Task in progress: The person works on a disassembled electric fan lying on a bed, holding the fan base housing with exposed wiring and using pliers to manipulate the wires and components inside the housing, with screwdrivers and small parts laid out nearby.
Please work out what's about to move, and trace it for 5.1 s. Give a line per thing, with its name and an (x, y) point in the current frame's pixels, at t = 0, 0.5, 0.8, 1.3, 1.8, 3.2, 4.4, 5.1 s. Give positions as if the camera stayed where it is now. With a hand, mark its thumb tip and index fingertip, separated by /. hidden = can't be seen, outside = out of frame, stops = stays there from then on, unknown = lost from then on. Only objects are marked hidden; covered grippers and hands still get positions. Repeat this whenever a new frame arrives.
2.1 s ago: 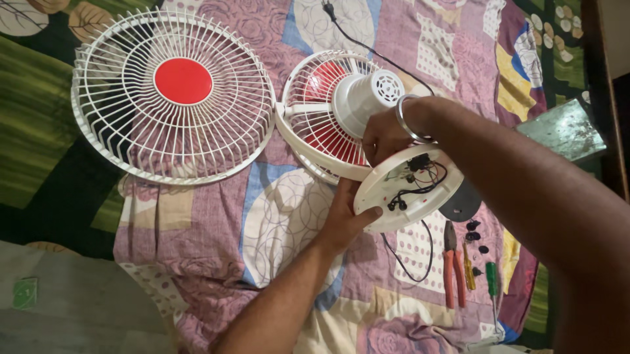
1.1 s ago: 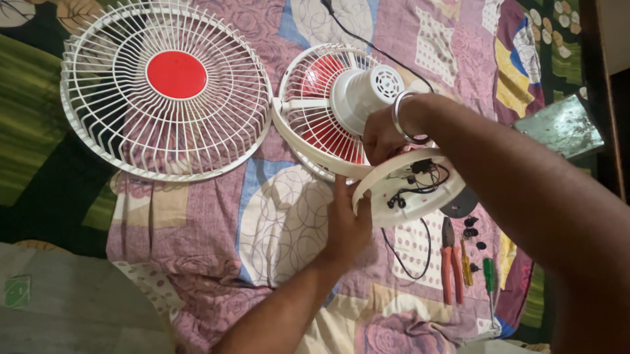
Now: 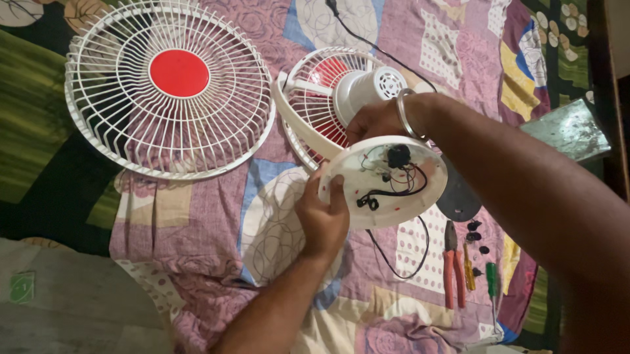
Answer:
white round fan base housing with wiring: (383, 182) (372, 180) (366, 178) (359, 179) (350, 175) (344, 171) (347, 173) (353, 176)
white fan head with motor, red blades and bracket: (345, 109) (333, 108) (328, 107) (325, 108) (334, 108) (329, 106) stops
left hand: (339, 176)/(327, 163) (325, 171)/(317, 161) (320, 170)/(313, 158) (315, 169)/(307, 159) (308, 163)/(295, 155) (318, 165)/(294, 153) (319, 165)/(295, 150) (324, 168)/(299, 151)
right hand: (359, 159)/(360, 158) (352, 158)/(344, 158) (344, 151)/(335, 152) (382, 133)/(374, 129) (382, 176)/(368, 158) (378, 149)/(361, 140) (374, 140)/(364, 144) (388, 126)/(383, 132)

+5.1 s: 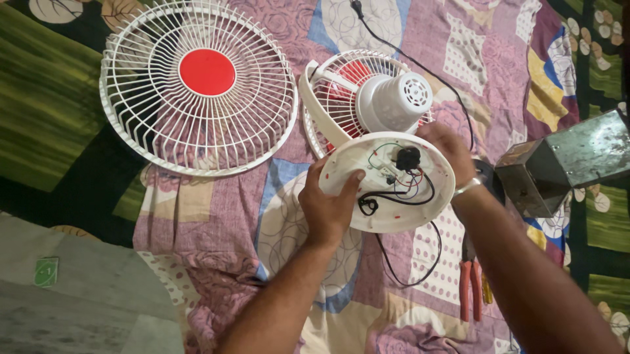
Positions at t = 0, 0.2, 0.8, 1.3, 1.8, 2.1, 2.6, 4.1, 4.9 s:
white round fan base housing with wiring: (388, 182) (388, 182) (389, 183) (410, 186) (440, 208) (444, 191) (523, 240) (418, 194) (428, 197)
white fan head with motor, red blades and bracket: (366, 110) (366, 110) (366, 110) (366, 110) (376, 116) (374, 117) (386, 116) (381, 112) (381, 112)
left hand: (360, 173)/(336, 155) (361, 173)/(338, 157) (362, 173)/(337, 155) (335, 186)/(357, 155) (327, 181)/(382, 161) (318, 183)/(378, 161) (331, 182)/(386, 157) (373, 200)/(378, 169) (386, 197)/(388, 175)
right hand: (421, 132)/(415, 138) (457, 125)/(444, 138) (475, 145)/(454, 144) (453, 168)/(451, 162) (493, 186)/(490, 176) (454, 210)/(446, 199) (511, 257)/(538, 244) (460, 214)/(455, 212) (482, 174)/(484, 158)

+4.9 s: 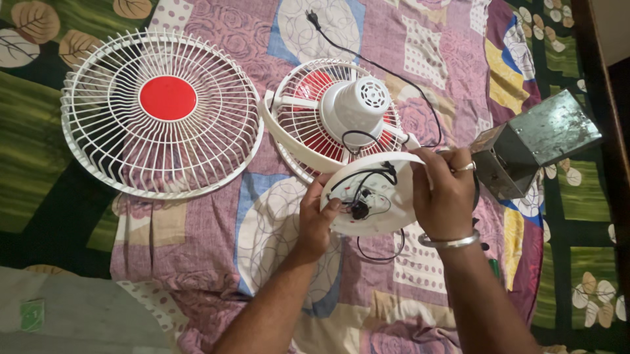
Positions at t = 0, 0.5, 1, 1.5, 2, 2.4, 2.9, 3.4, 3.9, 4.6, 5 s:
white round fan base housing with wiring: (376, 194) (374, 191) (374, 189) (374, 186) (374, 185) (373, 187) (371, 187) (369, 185) (371, 182) (367, 182) (391, 214)
white fan head with motor, red blades and bracket: (334, 120) (334, 120) (334, 120) (334, 120) (334, 120) (334, 120) (334, 120) (334, 120) (334, 120) (338, 120) (339, 132)
left hand: (339, 198)/(341, 178) (338, 198)/(345, 167) (340, 196)/(352, 176) (338, 195)/(347, 171) (337, 197)/(347, 172) (338, 195)/(348, 176) (322, 182)/(339, 165) (317, 180)/(336, 163) (298, 181)/(333, 165) (300, 174)/(335, 163) (337, 194)/(361, 194)
right hand: (418, 167)/(416, 152) (411, 160)/(413, 146) (409, 152)/(412, 140) (405, 150)/(411, 140) (406, 150)/(415, 139) (403, 153)/(413, 141) (466, 155)/(400, 157) (447, 166)/(412, 150) (406, 179)/(407, 178) (402, 182)/(408, 191) (420, 203)/(428, 200)

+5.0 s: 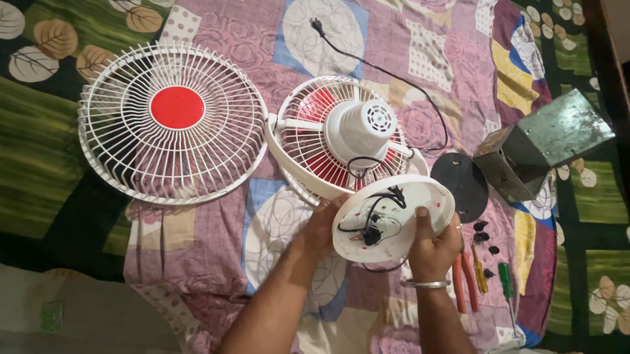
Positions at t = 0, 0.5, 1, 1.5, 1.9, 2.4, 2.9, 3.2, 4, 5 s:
white round fan base housing with wiring: (393, 218) (392, 218) (384, 214) (378, 219) (374, 212) (366, 205) stops
left hand: (339, 199)/(363, 199) (335, 217)/(367, 200) (325, 219)/(355, 190) (300, 205)/(349, 190) (314, 217)/(342, 190) (314, 214)/(328, 181) (314, 208)/(329, 183) (314, 210)/(335, 184) (324, 216)/(339, 185) (325, 219)/(329, 187)
right hand: (421, 208)/(430, 204) (427, 210)/(432, 196) (412, 186)/(404, 183) (411, 198)/(404, 191) (407, 191)/(408, 193) (398, 182)/(405, 181) (403, 188)/(408, 188) (404, 191)/(410, 194) (404, 184)/(410, 185) (389, 195)/(401, 184)

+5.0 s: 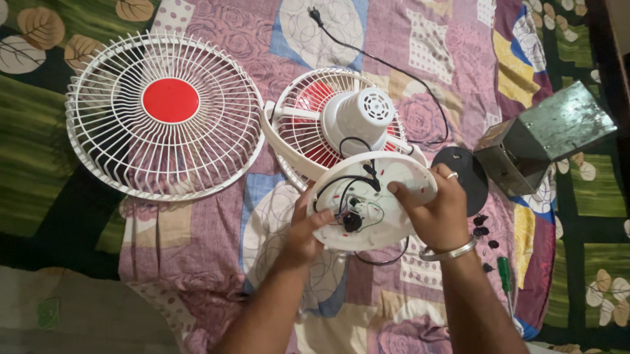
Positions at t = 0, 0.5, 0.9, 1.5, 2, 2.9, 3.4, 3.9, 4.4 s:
left hand: (326, 214)/(330, 181) (329, 203)/(330, 173) stops
right hand: (391, 189)/(404, 177) (429, 178)/(432, 163) (431, 158)/(418, 150) (402, 188)/(383, 164) (396, 170)/(375, 164) (392, 172)/(379, 158) (398, 174)/(384, 156) (397, 166)/(384, 161) (406, 183)/(392, 165)

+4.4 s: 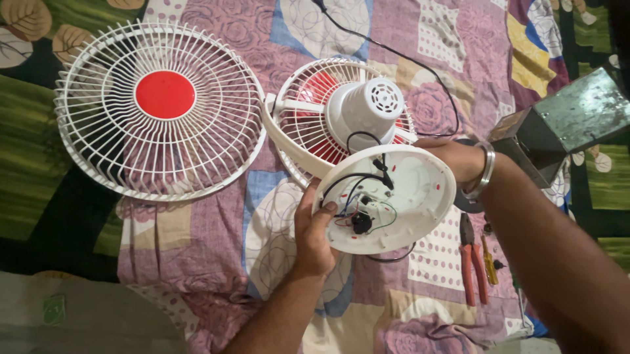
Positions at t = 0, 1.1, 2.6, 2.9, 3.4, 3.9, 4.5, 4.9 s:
white fan head with motor, red blades and bracket: (342, 122) (361, 120) (342, 123) (333, 118) (328, 122) stops
left hand: (334, 205)/(335, 171) (341, 215)/(344, 173) (338, 213)/(337, 171) (340, 212)/(344, 176) stops
right hand: (417, 182)/(401, 163) (511, 267)/(514, 262) (472, 165)/(469, 156) (390, 142)/(379, 137) (376, 160)/(364, 165) (372, 154)/(362, 164) (369, 159)/(356, 163) (402, 101)/(352, 149)

